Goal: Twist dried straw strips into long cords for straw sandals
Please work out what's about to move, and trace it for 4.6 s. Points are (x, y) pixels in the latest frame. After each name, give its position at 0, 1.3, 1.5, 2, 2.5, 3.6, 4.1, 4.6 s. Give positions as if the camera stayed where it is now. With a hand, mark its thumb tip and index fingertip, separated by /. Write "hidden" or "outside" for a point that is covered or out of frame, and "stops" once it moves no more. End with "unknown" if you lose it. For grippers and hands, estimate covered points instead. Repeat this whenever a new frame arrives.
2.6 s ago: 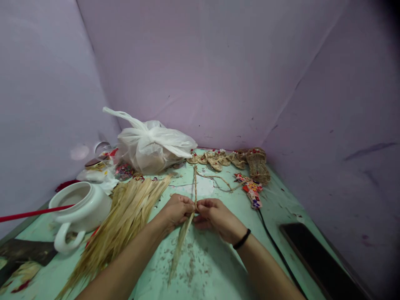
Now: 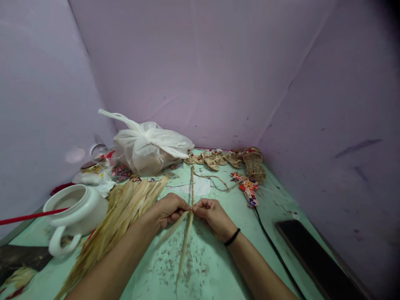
left hand: (191, 209)/(183, 211) (192, 214)/(188, 217) (191, 215)/(188, 217) (193, 213)/(192, 214) (191, 215)/(190, 217) (193, 214)/(192, 219) (189, 218)/(186, 218) (190, 215)/(190, 216)
right hand: (192, 210)/(196, 211) (196, 213)/(195, 215) (199, 214)/(197, 219) (194, 214)/(197, 221) (193, 212)/(196, 216) (191, 215)/(193, 216) (196, 224)/(192, 230) (194, 209)/(193, 215)

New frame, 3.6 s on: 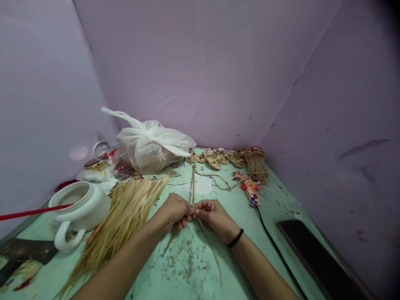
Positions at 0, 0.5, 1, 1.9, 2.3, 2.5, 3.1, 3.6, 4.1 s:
dried straw strip: hidden hidden hidden hidden hidden hidden (122, 212) (155, 234) (157, 237)
left hand: (194, 212)/(194, 217) (191, 216)/(188, 216) (191, 213)/(192, 214) (143, 183)/(144, 185) (144, 189)/(144, 190) (146, 186)/(145, 189) (152, 181)/(147, 184) (177, 216)/(180, 219) (184, 220)/(182, 222)
right hand: (192, 213)/(195, 214) (197, 222)/(194, 228) (196, 208)/(194, 213) (190, 212)/(192, 217) stops

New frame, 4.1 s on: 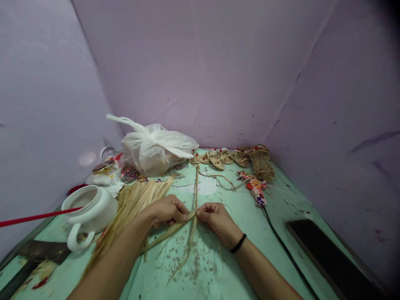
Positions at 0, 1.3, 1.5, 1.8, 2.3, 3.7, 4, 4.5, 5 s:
dried straw strip: (162, 238) (181, 254) (191, 258) (195, 260) (215, 261) hidden (222, 254) (210, 254) (216, 256)
left hand: (189, 221)/(187, 222) (202, 214)/(191, 217) (206, 212)/(195, 213) (206, 215)/(193, 219) (198, 214)/(197, 218) (194, 217)/(195, 221) (194, 215)/(193, 218) (188, 217)/(188, 224) (194, 214)/(193, 224)
right hand: (195, 214)/(198, 218) (197, 215)/(199, 215) (197, 214)/(200, 214) (198, 214)/(201, 216) (197, 217)/(200, 220) (195, 230)/(191, 233) (201, 206)/(199, 210) (196, 216)/(197, 219) (194, 215)/(198, 219)

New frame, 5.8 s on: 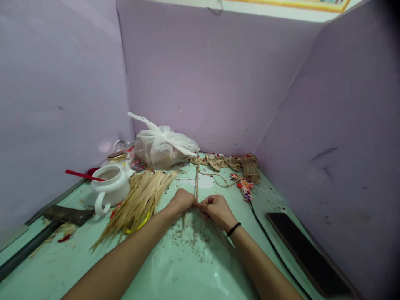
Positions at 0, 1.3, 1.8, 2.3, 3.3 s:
dried straw strip: hidden (183, 239) (181, 249) (182, 236) (183, 234)
right hand: (201, 207)/(200, 213) (195, 203)/(198, 206) (196, 203)/(197, 205) (195, 203)/(197, 204) (198, 206)/(197, 213)

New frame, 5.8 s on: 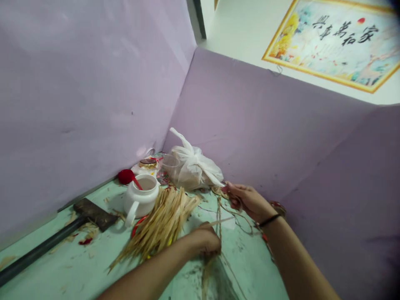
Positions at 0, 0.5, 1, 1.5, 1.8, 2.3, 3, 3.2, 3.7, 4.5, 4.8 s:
twisted straw cord: (220, 227) (226, 229) stops
dried straw strip: (206, 279) (207, 284) (208, 282) (208, 283) (207, 282) (208, 282) (208, 284) (208, 287) hidden hidden hidden
long dried straw strip: (216, 223) outside outside outside outside outside outside outside outside outside outside
left hand: (220, 254)/(217, 251) (223, 248)/(220, 251) (226, 248)/(222, 252) (226, 249)/(222, 253) (226, 249)/(221, 253) (226, 249)/(221, 251) (223, 248)/(223, 252) (221, 251)/(221, 256) (226, 266)/(227, 265) (222, 249)/(222, 251) (223, 250)/(224, 252)
right hand: (225, 186)/(222, 193) (236, 261)/(230, 262) (230, 256)/(225, 261) (228, 253)/(229, 255) (226, 252)/(227, 255) (227, 254)/(231, 252) (225, 248)/(227, 251) (224, 251)/(225, 254) (227, 254)/(229, 257) (223, 251)/(225, 256) (228, 249)/(226, 257)

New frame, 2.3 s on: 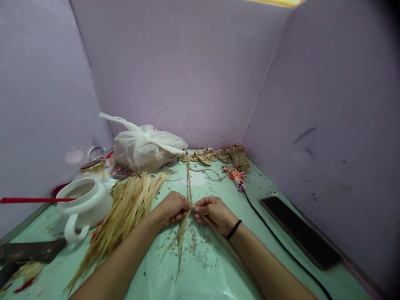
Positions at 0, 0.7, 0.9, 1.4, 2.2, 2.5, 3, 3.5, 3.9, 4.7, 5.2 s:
long dried straw strip: (227, 248) (214, 255) (207, 257) (207, 261) (217, 259) (223, 253) (218, 253) (199, 255) (198, 256) (177, 258) (173, 259)
left hand: (192, 207)/(188, 212) (190, 208)/(190, 211) (188, 211)/(189, 215) (194, 221)/(195, 220) (188, 210)/(187, 211) (189, 210)/(189, 211) (187, 208)/(188, 211) (189, 209)/(189, 212) (193, 209)/(190, 212) (187, 211)/(187, 214) (186, 211)/(185, 214)
right hand: (194, 211)/(197, 207) (192, 207)/(194, 208) (192, 209)/(193, 211) (194, 211)/(195, 212) (192, 210)/(193, 213) (192, 207)/(192, 214) (193, 210)/(191, 209) (191, 209)/(195, 208) (188, 208)/(194, 208) (191, 208)/(194, 214) (194, 213)/(193, 211)

